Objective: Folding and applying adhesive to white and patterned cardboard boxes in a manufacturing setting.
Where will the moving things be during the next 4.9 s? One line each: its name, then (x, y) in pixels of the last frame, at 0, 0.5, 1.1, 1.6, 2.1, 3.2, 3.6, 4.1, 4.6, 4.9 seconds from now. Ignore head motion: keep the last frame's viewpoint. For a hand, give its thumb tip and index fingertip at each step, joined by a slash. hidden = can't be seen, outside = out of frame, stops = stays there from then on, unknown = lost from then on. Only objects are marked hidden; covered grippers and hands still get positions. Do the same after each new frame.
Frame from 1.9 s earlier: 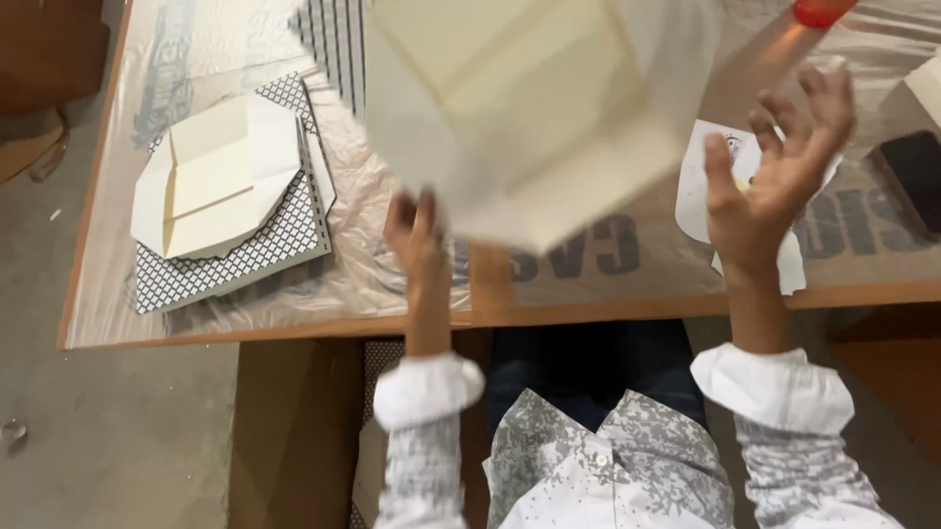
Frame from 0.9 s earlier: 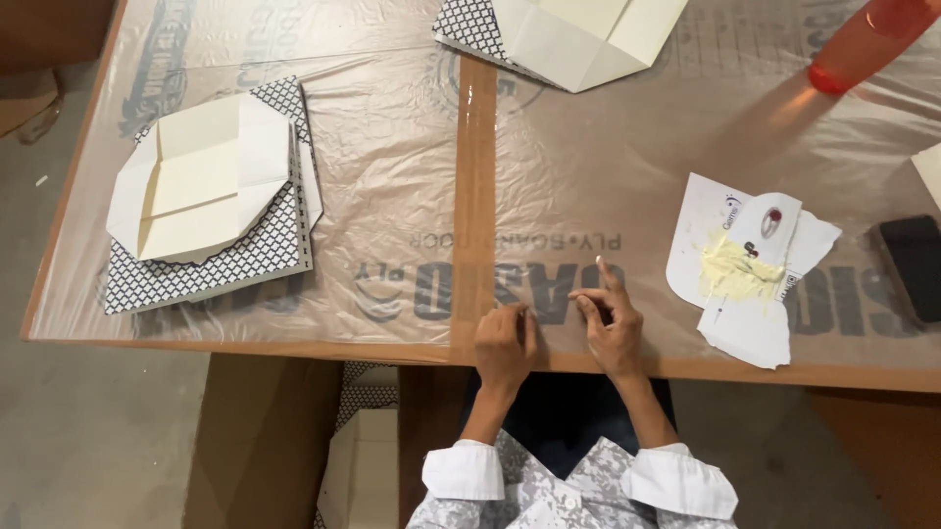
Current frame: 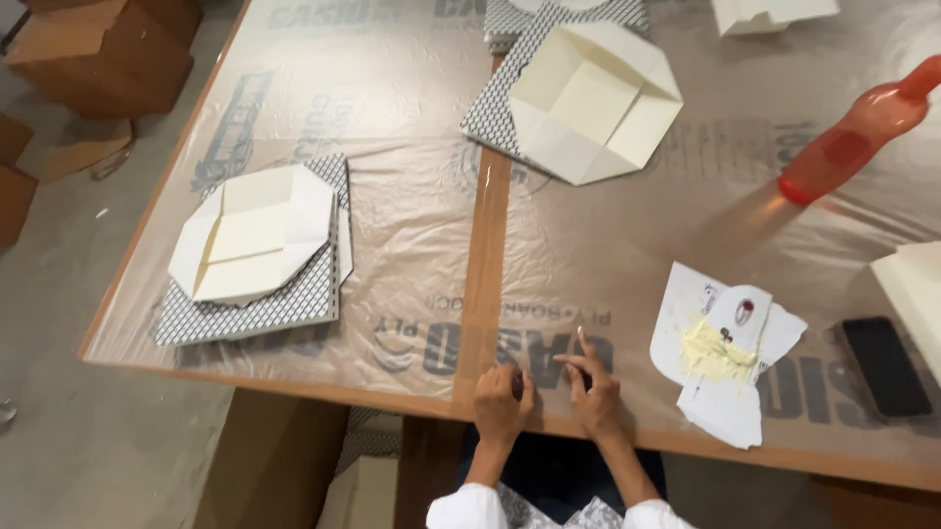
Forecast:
white and patterned folding cardboard box: (251, 240) (251, 240) (308, 230) (496, 284) (486, 317) (498, 314) (531, 279) stops
left hand: (526, 376)/(518, 376) (480, 346)/(475, 338) (381, 251)/(355, 256) (477, 380)/(452, 376) (499, 420)/(505, 420) (508, 425)/(522, 442) (555, 385)/(571, 416) (567, 390)/(583, 414) (567, 389)/(584, 415) (566, 382)/(583, 399)
right hand: (570, 365)/(583, 327) (545, 377)/(568, 345) (595, 336)/(626, 313) (589, 332)/(650, 307) (647, 385)/(680, 365) (687, 367)/(698, 348) (669, 385)/(675, 356) (648, 362)/(656, 331) (649, 371)/(647, 336) (638, 386)/(629, 353)

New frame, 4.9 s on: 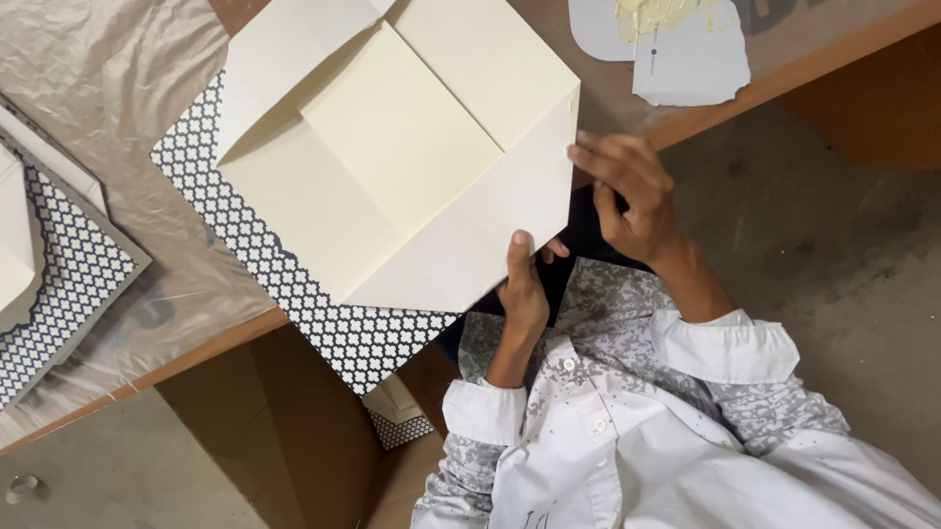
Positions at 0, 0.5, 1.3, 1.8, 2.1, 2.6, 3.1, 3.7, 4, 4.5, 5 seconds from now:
white and patterned folding cardboard box: (382, 154) (373, 148) (369, 148) (367, 150) (330, 148) (332, 152) (370, 165) (371, 195) (379, 198) (364, 198) (365, 199)
left hand: (520, 232)/(549, 230) (508, 227)/(544, 227) (505, 227)/(542, 227) (501, 228)/(536, 230) (485, 176)/(556, 162) (414, 222)/(378, 209) (442, 220)/(430, 212) (469, 190)/(448, 193) (464, 170)/(467, 177) (460, 169)/(462, 171) (460, 168)/(461, 172)
right hand: (605, 177)/(575, 149) (592, 181)/(575, 153) (591, 201)/(555, 194) (594, 181)/(555, 165) (613, 181)/(607, 143) (640, 81)/(654, 32) (638, 85)/(655, 51) (639, 160)/(611, 113) (557, 207)/(545, 155) (535, 175)/(523, 123) (536, 185)/(524, 144)

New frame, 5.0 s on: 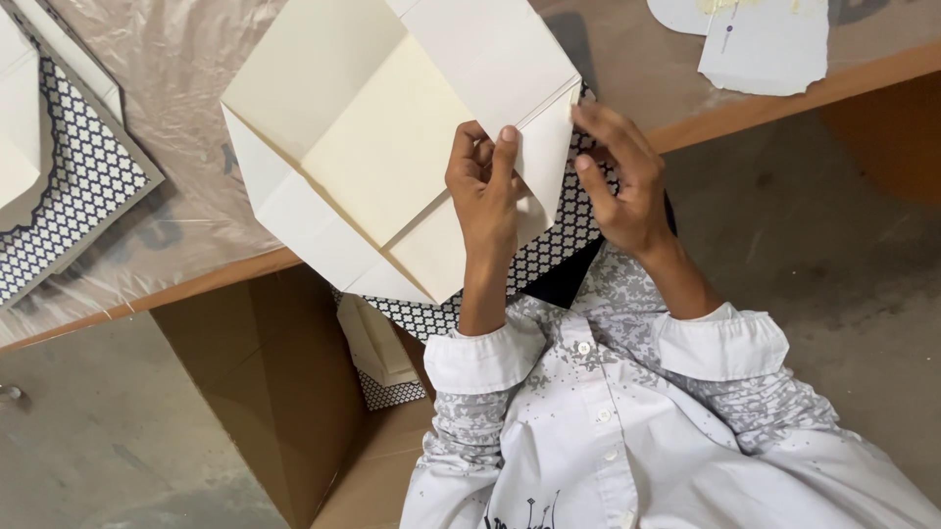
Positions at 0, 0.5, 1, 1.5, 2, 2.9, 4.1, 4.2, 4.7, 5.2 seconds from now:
white and patterned folding cardboard box: (403, 144) (405, 148) (406, 143) (400, 145) (400, 147) (412, 119) (438, 116) (430, 102) (425, 98) (427, 115)
left hand: (508, 126)/(507, 132) (496, 126)/(494, 134) (507, 128)/(503, 139) (494, 124)/(491, 138) (491, 128)/(486, 133) (477, 90)/(462, 71) (513, 206)/(507, 198) (527, 188)/(512, 176) (448, 263)/(491, 254) (461, 235)/(477, 207)
right hand: (584, 157)/(580, 110) (572, 245)/(558, 216) (599, 141)/(582, 91) (594, 224)/(554, 214) (595, 234)/(552, 226) (619, 250)/(604, 218) (718, 59)/(723, 22) (719, 52)/(723, 22) (726, 109)/(717, 57) (575, 100)/(572, 38)

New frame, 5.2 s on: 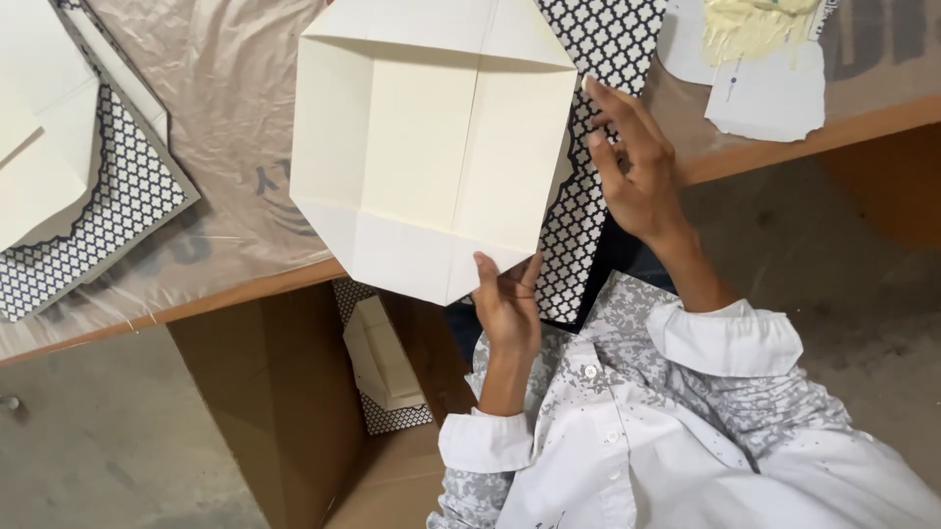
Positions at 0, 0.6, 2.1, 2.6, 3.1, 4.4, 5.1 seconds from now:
white and patterned folding cardboard box: (448, 144) (443, 147) (438, 141) (441, 130) (434, 132) (432, 142) (407, 131)
left hand: (476, 258)/(491, 232) (481, 256)/(499, 236) (480, 252)/(492, 234) (473, 251)/(478, 231) (472, 247)/(474, 224) (475, 246)/(481, 223) (588, 213)/(605, 196)
right hand: (591, 135)/(591, 80) (583, 121)/(567, 79) (604, 134)/(561, 108) (571, 262)/(522, 253) (701, 101)/(718, 49) (558, 224)/(534, 200) (722, 120)/(742, 82)

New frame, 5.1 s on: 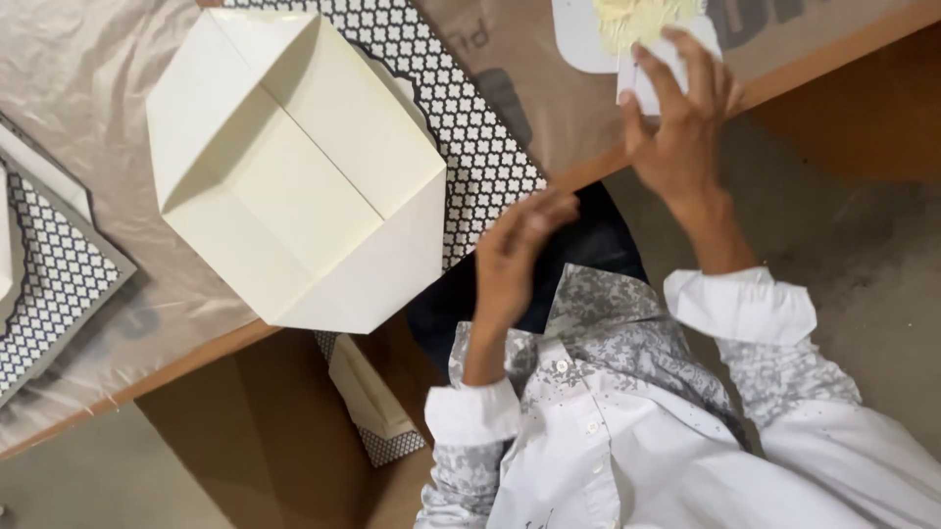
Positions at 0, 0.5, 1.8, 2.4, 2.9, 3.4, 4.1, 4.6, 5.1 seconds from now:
white and patterned folding cardboard box: (316, 165) (324, 163) (345, 183) (351, 183) (350, 178) (343, 170) (344, 178) (350, 159) (325, 194)
left hand: (511, 215)/(528, 194) (395, 221)/(364, 205) (423, 208)/(430, 214) (421, 209)/(428, 214) (419, 212)/(426, 218) (417, 211)/(421, 215) (411, 209)/(420, 216) (417, 183)/(427, 193) (425, 179)/(393, 165)
right hand: (627, 101)/(636, 62) (660, 60)/(667, 18) (498, 156)/(464, 128) (547, 206)/(509, 192) (524, 168)/(472, 159) (538, 186)/(501, 165) (543, 233)/(491, 236) (572, 193)/(557, 170) (631, 93)/(640, 41)

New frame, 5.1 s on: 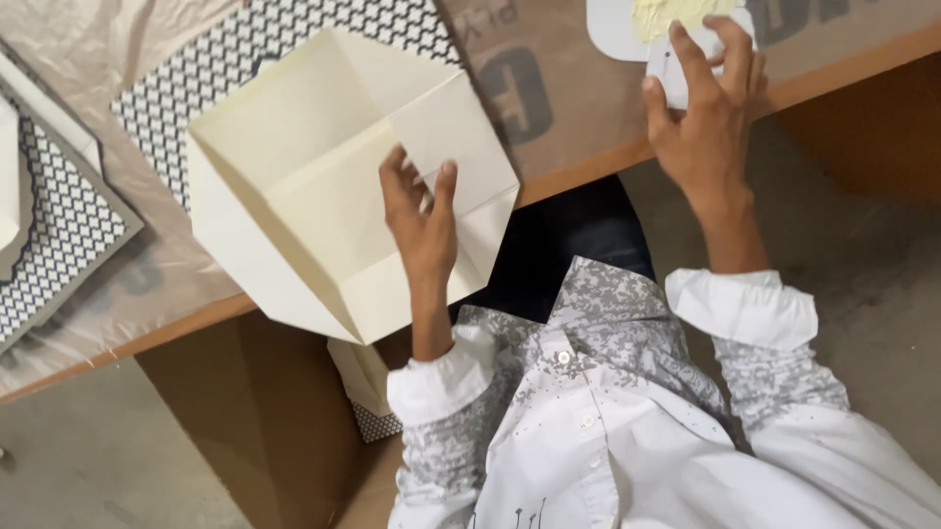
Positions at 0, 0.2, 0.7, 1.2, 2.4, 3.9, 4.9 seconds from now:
white and patterned folding cardboard box: (341, 173) (337, 179) (339, 166) (340, 167) (347, 172) (400, 156) (423, 176)
left hand: (443, 166)/(411, 149) (452, 208)/(451, 210) (465, 200)/(463, 219) (459, 186)/(469, 202) (453, 181)/(463, 205) (470, 257)/(454, 238) (379, 345)/(389, 341)
right hand: (658, 93)/(673, 40) (662, 73)/(682, 15) (702, 53)/(700, 34) (547, 205)/(538, 157) (544, 199)/(527, 163) (575, 222)/(598, 188) (531, 134)/(519, 122)

